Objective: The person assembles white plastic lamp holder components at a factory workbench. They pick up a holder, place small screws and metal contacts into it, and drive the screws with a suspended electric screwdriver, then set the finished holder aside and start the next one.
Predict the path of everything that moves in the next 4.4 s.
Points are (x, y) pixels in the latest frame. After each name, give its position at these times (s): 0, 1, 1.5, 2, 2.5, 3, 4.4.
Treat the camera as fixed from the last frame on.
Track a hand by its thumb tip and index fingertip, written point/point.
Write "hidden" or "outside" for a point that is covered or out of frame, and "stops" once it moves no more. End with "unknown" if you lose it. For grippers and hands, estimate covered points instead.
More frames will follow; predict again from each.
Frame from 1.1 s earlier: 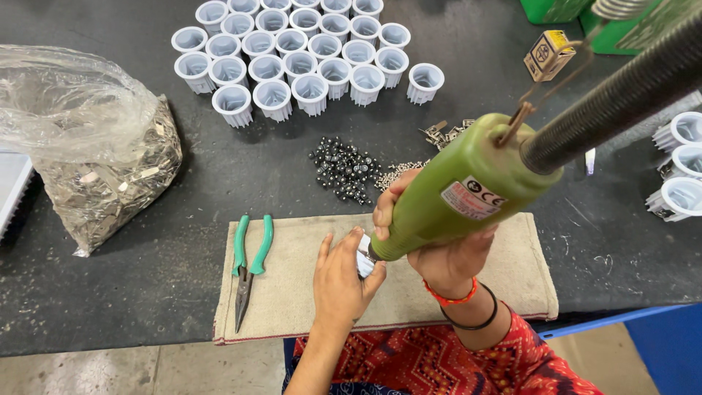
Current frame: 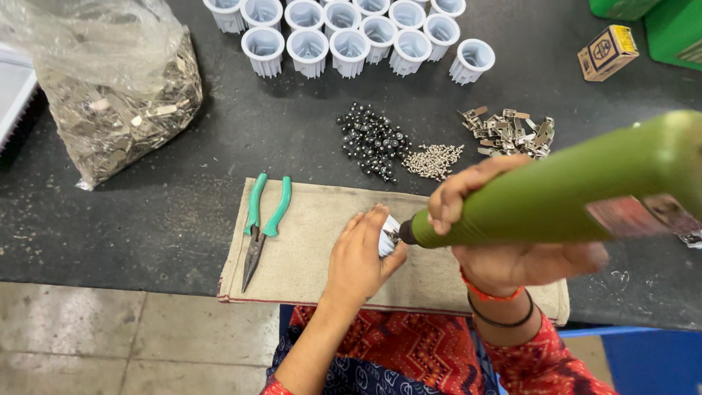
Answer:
green electric screwdriver: (565, 195) (562, 180) (571, 191) (589, 196) (590, 201) (570, 200) (564, 211)
white plastic lamp holder: (386, 236) (387, 236) (391, 236) (389, 236) (391, 236) (390, 234) (401, 238)
right hand: (604, 243)/(488, 184) (450, 206)/(477, 171) (493, 202)/(515, 174) (489, 210)/(510, 185) (489, 213)/(510, 188) (488, 208)/(508, 184) (472, 221)/(492, 194)

